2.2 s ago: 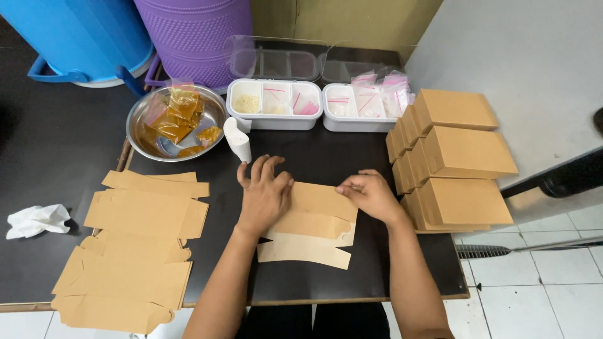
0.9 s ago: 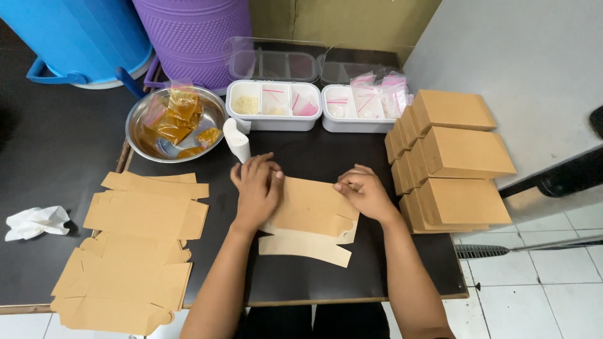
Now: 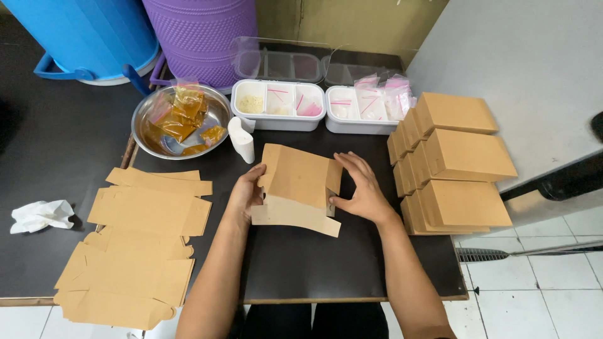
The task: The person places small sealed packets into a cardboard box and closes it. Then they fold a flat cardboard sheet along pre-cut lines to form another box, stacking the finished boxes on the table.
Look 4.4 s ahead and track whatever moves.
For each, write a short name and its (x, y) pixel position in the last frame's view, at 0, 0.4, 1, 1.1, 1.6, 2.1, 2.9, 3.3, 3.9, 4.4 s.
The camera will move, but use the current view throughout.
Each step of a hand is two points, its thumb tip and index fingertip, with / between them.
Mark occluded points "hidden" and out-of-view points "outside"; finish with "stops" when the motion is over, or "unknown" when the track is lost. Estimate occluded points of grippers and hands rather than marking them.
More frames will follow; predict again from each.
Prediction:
brown die-cut cardboard box blank: (298, 186) (296, 190) (302, 186) (302, 189) (299, 184) (302, 196) (320, 246) (322, 227) (319, 199) (332, 190)
left hand: (265, 167)/(272, 163) (267, 169)/(271, 166) (267, 167)/(272, 163) (268, 153)/(275, 157) (278, 174)/(272, 165) (288, 182)/(280, 161) (320, 205)/(314, 209) (322, 191)/(318, 193) (316, 172)/(315, 181) (317, 186)/(313, 187)
right hand: (331, 201)/(335, 156) (332, 204)/(326, 164) (337, 192)/(326, 180) (340, 178)/(332, 171) (338, 183)/(334, 182) (330, 207)/(322, 186) (323, 215)/(326, 216) (325, 197)/(326, 199) (333, 179)/(329, 180) (339, 181)/(335, 181)

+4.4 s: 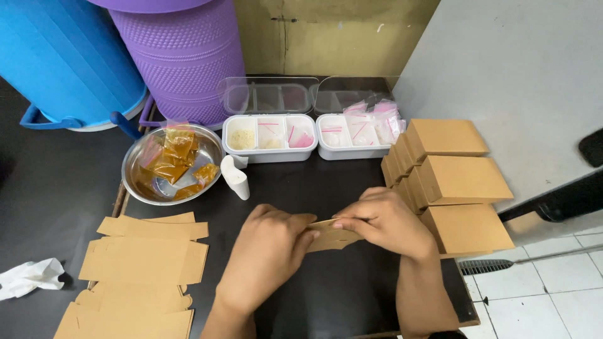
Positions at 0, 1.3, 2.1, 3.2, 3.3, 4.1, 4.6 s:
brown die-cut cardboard box blank: (330, 234) (342, 236) (329, 235) (351, 134) (345, 132) (321, 212) (347, 223)
left hand: (314, 232)/(310, 232) (318, 240)/(324, 233) (307, 237)/(313, 231) (278, 159)/(288, 144) (293, 163)/(302, 151) (288, 181)/(299, 164) (311, 199)/(317, 181)
right hand: (335, 224)/(332, 223) (372, 233)/(367, 226) (350, 226)/(346, 225) (376, 209)/(383, 164) (390, 200)/(388, 158) (397, 204)/(433, 145) (391, 204)/(396, 178)

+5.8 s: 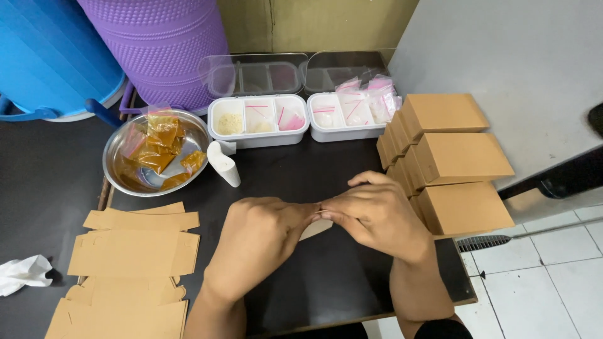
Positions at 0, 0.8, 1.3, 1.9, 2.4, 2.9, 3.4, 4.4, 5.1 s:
brown die-cut cardboard box blank: (317, 225) (324, 239) (324, 231) (323, 229) (326, 229) (316, 225) (328, 239) (318, 244) (322, 219)
left hand: (318, 216)/(309, 219) (326, 218)/(328, 217) (304, 218)/(303, 215) (321, 224)/(320, 219) (311, 219)/(310, 213) (288, 212)/(286, 212) (323, 227)/(326, 225) (272, 221)/(285, 200) (285, 202)/(289, 197)
right hand: (324, 212)/(322, 210) (343, 220)/(337, 214) (359, 201)/(356, 190) (336, 222)/(331, 214) (356, 214)/(349, 208) (368, 203)/(367, 199) (343, 226)/(344, 221) (374, 215)/(377, 195) (387, 179)/(389, 179)

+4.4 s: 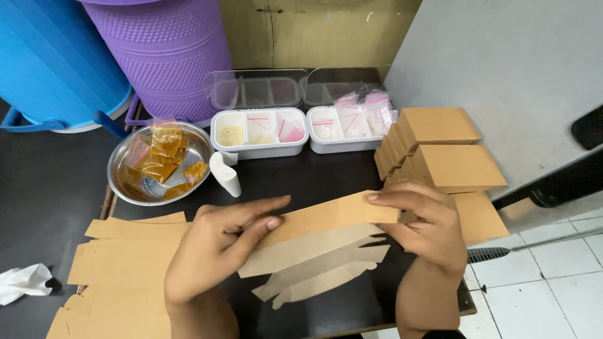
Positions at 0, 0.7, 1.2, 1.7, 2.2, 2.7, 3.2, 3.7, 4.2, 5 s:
brown die-cut cardboard box blank: (318, 245) (322, 221) (314, 225) (312, 210) (309, 223) (306, 218) (308, 216) (293, 198) (295, 203) (283, 199)
left hand: (275, 222)/(287, 202) (288, 203)/(291, 200) (278, 196)/(280, 194) (286, 184)/(272, 204) (276, 191)/(274, 192) (283, 187)/(280, 189) (255, 176)/(250, 183) (259, 172)/(254, 179) (259, 173)/(255, 179) (235, 166)/(230, 174)
right hand: (372, 218)/(374, 198) (384, 183)/(386, 183) (386, 197)/(370, 173) (352, 178)/(358, 195) (353, 184)/(351, 185) (353, 170)/(345, 167) (356, 188)/(342, 172) (343, 172)/(343, 186) (338, 174)/(340, 188) (327, 198)/(341, 207)

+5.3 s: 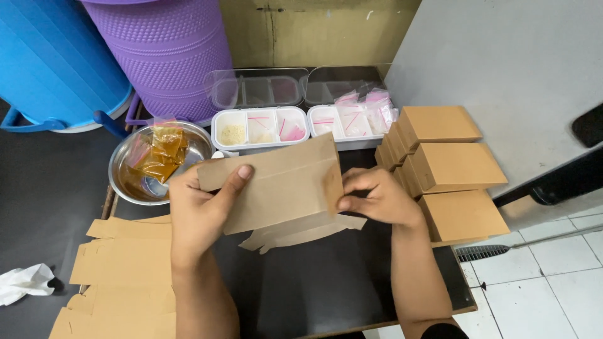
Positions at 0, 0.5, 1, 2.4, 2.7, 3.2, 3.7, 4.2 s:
brown die-cut cardboard box blank: (283, 196) (309, 209) (319, 213) (326, 200) (335, 196) (342, 193) (346, 191) (335, 200)
left hand: (243, 170)/(235, 178) (268, 173)/(283, 168) (285, 177)/(292, 172) (287, 177)/(297, 185) (300, 187)/(306, 189) (302, 193)/(305, 208) (305, 209)/(309, 214) (292, 181)/(304, 186)
right hand: (333, 206)/(338, 204) (354, 170)/(360, 185) (361, 182)/(363, 189) (369, 160)/(376, 180) (378, 153)/(383, 174) (385, 149)/(384, 165) (394, 145)/(393, 159) (376, 159)/(383, 179)

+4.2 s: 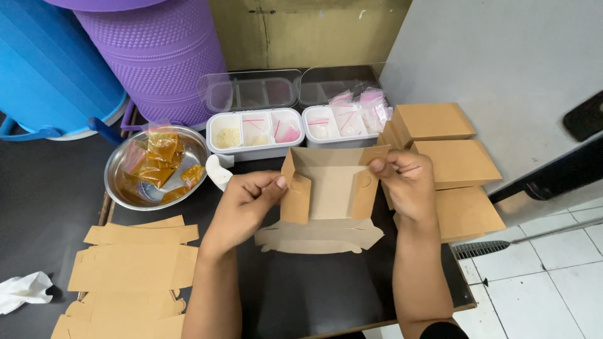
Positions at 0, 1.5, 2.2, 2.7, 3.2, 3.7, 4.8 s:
brown die-cut cardboard box blank: (328, 200) (315, 193) (321, 180) (310, 174) (308, 177) (337, 183) (331, 172)
left hand: (285, 182)/(297, 186) (272, 173)/(274, 171) (277, 177)/(290, 166) (271, 169)/(278, 166) (267, 171)/(277, 166) (257, 180)/(285, 173) (288, 198)/(291, 202)
right hand: (368, 157)/(376, 178) (383, 151)/(375, 141) (346, 169)/(349, 171) (340, 182)/(347, 178) (343, 167)/(341, 166) (358, 155)/(366, 139) (356, 164)/(369, 182)

